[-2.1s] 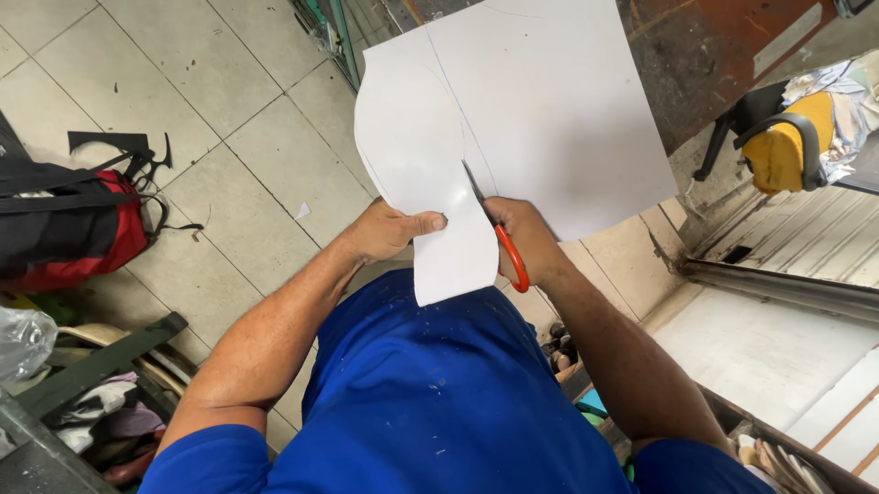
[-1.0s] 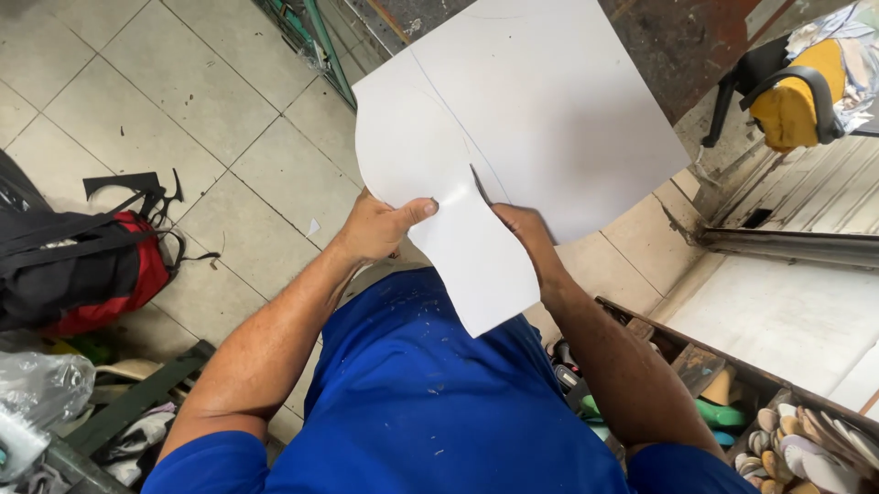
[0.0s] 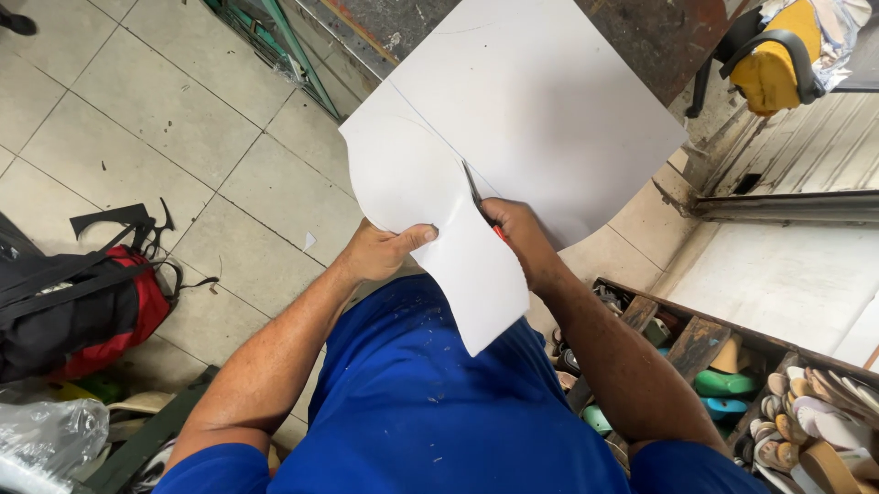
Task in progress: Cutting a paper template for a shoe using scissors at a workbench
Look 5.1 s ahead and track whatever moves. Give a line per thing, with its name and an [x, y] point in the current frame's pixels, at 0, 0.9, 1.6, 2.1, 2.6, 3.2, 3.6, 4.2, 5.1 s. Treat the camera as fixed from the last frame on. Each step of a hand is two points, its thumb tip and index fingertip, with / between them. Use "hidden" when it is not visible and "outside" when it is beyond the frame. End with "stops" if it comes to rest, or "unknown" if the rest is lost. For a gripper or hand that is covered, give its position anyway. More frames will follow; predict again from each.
red-handled scissors: [485, 213] [480, 211] [482, 216] [495, 223] [507, 209] [507, 184] [513, 146] [526, 121] [532, 93]
white sole-shaped cutout: [439, 222] [430, 220] [441, 241] [451, 254] [453, 252] [445, 227] [455, 207] [450, 158] [459, 178]
large white sheet: [549, 117] [542, 113] [549, 116] [562, 113] [572, 103] [587, 89] [595, 67] [606, 53] [592, 29]
left hand: [436, 230]/[440, 215] [407, 176]/[408, 162] [417, 189]/[417, 170] [430, 194]/[436, 166] [431, 190]/[438, 157] [436, 158]/[442, 132] [452, 131]/[448, 113] [446, 69]/[441, 74] [463, 55]/[455, 75]
right hand: [464, 235]/[468, 236] [471, 243]/[476, 241] [468, 245]/[488, 242] [482, 229]/[494, 232] [496, 217]/[496, 217] [496, 184]/[492, 184] [494, 154]/[499, 156] [503, 146]/[501, 128] [497, 107]/[513, 108]

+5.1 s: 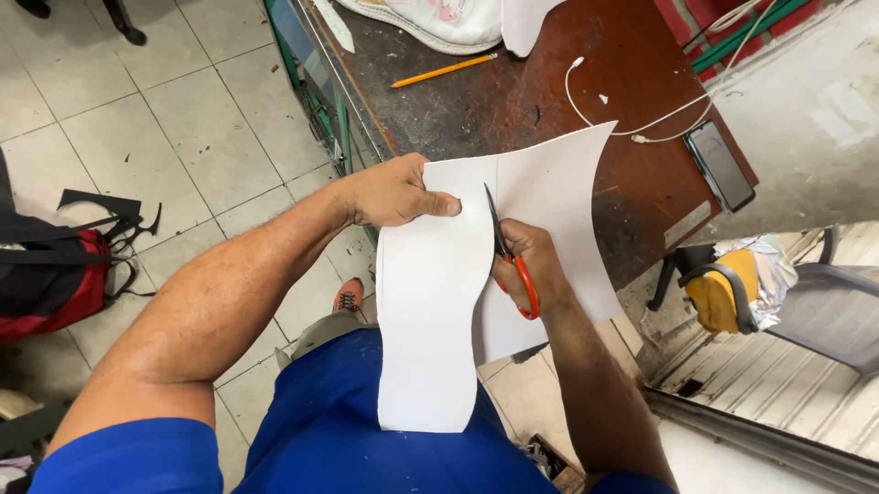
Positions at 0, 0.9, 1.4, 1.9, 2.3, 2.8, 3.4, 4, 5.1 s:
red-handled scissors: [507, 254] [513, 239] [517, 236] [521, 227] [519, 225] [514, 229] [505, 235] [498, 234] [490, 223]
white sole-shaped cutout: [429, 295] [421, 294] [428, 283] [435, 284] [435, 284] [432, 285] [428, 289] [424, 291] [400, 289]
large white sheet: [552, 233] [549, 234] [548, 236] [546, 244] [545, 246] [546, 248] [538, 244] stops
left hand: [463, 211]/[453, 221] [456, 207]/[456, 211] [459, 183]/[453, 206] [468, 185]/[454, 206] [463, 189]/[451, 210] [464, 191]/[455, 210] [467, 195]/[456, 217] [460, 201]/[450, 221] [456, 193]/[460, 202]
right hand: [478, 253]/[490, 258] [478, 249]/[494, 249] [478, 248]/[493, 248] [484, 238]/[502, 240] [484, 237]/[502, 239] [477, 235]/[487, 236] [460, 231]/[474, 232] [452, 231]/[464, 229] [462, 231]/[461, 220]

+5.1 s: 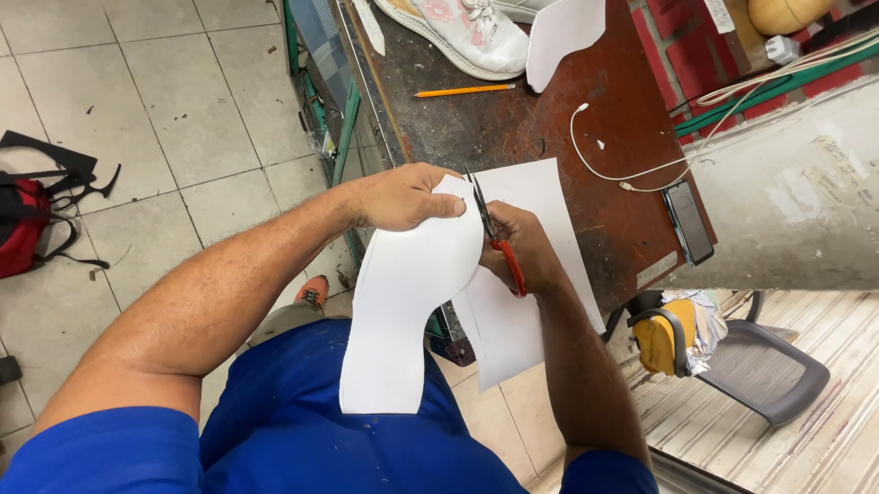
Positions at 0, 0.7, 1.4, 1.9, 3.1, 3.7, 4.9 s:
red-handled scissors: [496, 240] [505, 243] [506, 255] [510, 279] [477, 314] [396, 319] [356, 300]
white sole-shaped cutout: [401, 292] [403, 297] [399, 310] [407, 319] [376, 355] [299, 340] [260, 331]
left hand: [471, 207]/[470, 215] [480, 216]/[478, 225] [484, 225]/[485, 235] [490, 236]/[484, 250] [447, 262]/[446, 273] [370, 243]/[380, 253] [325, 230]/[340, 238]
right hand: [467, 244]/[468, 232] [475, 248]/[483, 245] [476, 252]/[496, 259] [464, 286]/[475, 262] [434, 302]/[437, 299] [352, 295]/[362, 305] [306, 274]/[322, 279]

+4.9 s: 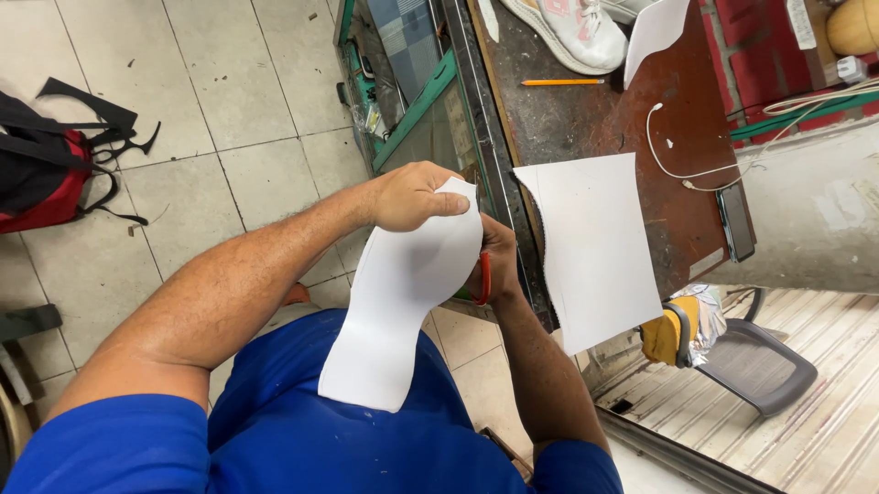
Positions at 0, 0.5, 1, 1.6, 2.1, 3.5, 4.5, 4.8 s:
red-handled scissors: [483, 268] [489, 269] [534, 231] [524, 269] [526, 274] [537, 262] [501, 257] [500, 255]
white sole-shaped cutout: [396, 290] [419, 287] [435, 270] [412, 229] [406, 228] [406, 225] [431, 250] [430, 249]
left hand: [463, 202]/[467, 211] [479, 202]/[470, 212] [479, 207]/[480, 194] [502, 219]/[469, 199] [500, 230]/[470, 207] [503, 213]/[459, 193] [505, 195]/[457, 195] [507, 195]/[457, 197]
right hand: [439, 241]/[451, 247] [452, 235]/[461, 238] [496, 221]/[508, 213] [492, 269]/[495, 250] [488, 278]/[493, 258] [498, 267]/[507, 253] [468, 246]/[477, 236] [469, 241]/[475, 232]

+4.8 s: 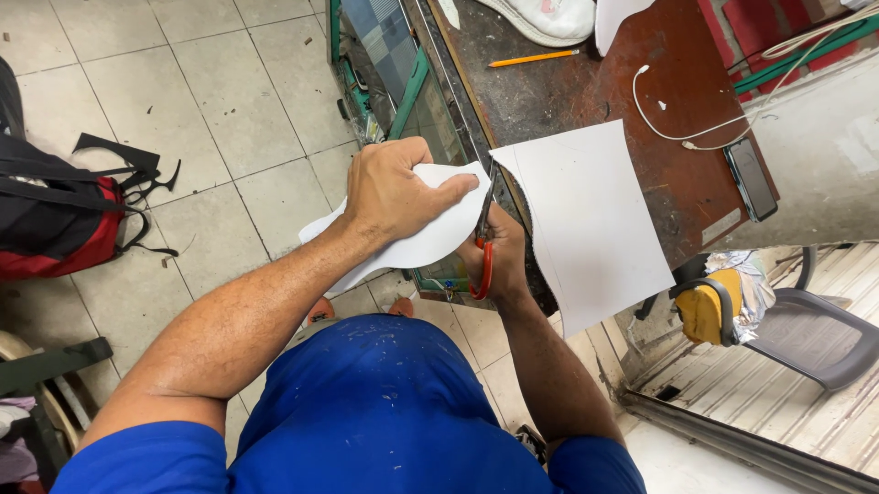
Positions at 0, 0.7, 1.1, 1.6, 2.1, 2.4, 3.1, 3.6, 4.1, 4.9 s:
red-handled scissors: [483, 239] [482, 242] [486, 247] [508, 257] [510, 259] [511, 260] [517, 260] [521, 261] [492, 239] [442, 269]
white sole-shaped cutout: [398, 237] [396, 235] [389, 235] [374, 223] [367, 211] [368, 210] [358, 199] [357, 191] [414, 203] [394, 252]
left hand: [468, 174]/[420, 182] [462, 177]/[413, 183] [458, 178]/[413, 186] [461, 203]/[419, 189] [472, 221]/[421, 186] [472, 220]/[422, 184] [468, 222]/[417, 175] [466, 230]/[425, 180] [421, 140]/[413, 148] [406, 194]/[412, 170]
right hand: [450, 228]/[455, 218] [449, 239]/[453, 231] [451, 238]/[459, 241] [463, 264]/[475, 247] [466, 274]/[494, 266] [467, 275]/[493, 265] [472, 274]/[509, 266] [478, 281]/[521, 270] [450, 235]/[463, 199] [397, 251]/[421, 219]

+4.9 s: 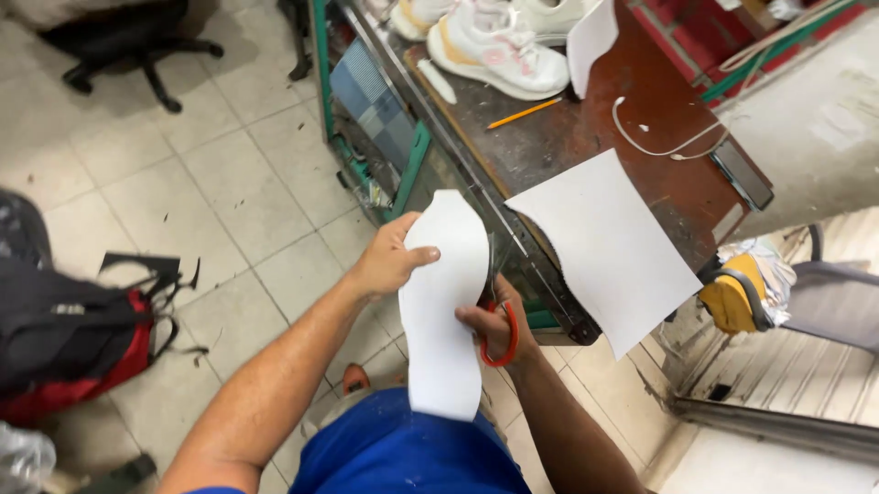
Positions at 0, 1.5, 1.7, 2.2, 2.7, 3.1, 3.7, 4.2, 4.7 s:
red-handled scissors: [494, 313] [615, 191] stops
white sole-shaped cutout: [444, 305] [544, 127] [514, 103] [476, 72] [386, 115] [319, 184] [319, 170] [287, 155] [296, 160]
white sneaker with tan heel patch: [419, 16] [419, 16] [441, 10] outside [360, 149] [311, 238] [297, 232] [271, 199] [281, 210]
left hand: [442, 250]/[442, 228] [419, 4]/outside [405, 2]/outside outside [341, 179]/[320, 176] [283, 169]/[286, 135] [230, 187]/[263, 154] [262, 187]/[208, 87] [266, 202]/[232, 104]
right hand: [450, 304]/[464, 270] [552, 140]/[533, 107] [528, 110]/[513, 79] [478, 74]/[466, 58] [370, 130]/[404, 85] [332, 221]/[342, 157] [334, 166]/[336, 132] [322, 227]/[318, 127] [334, 227]/[314, 136]

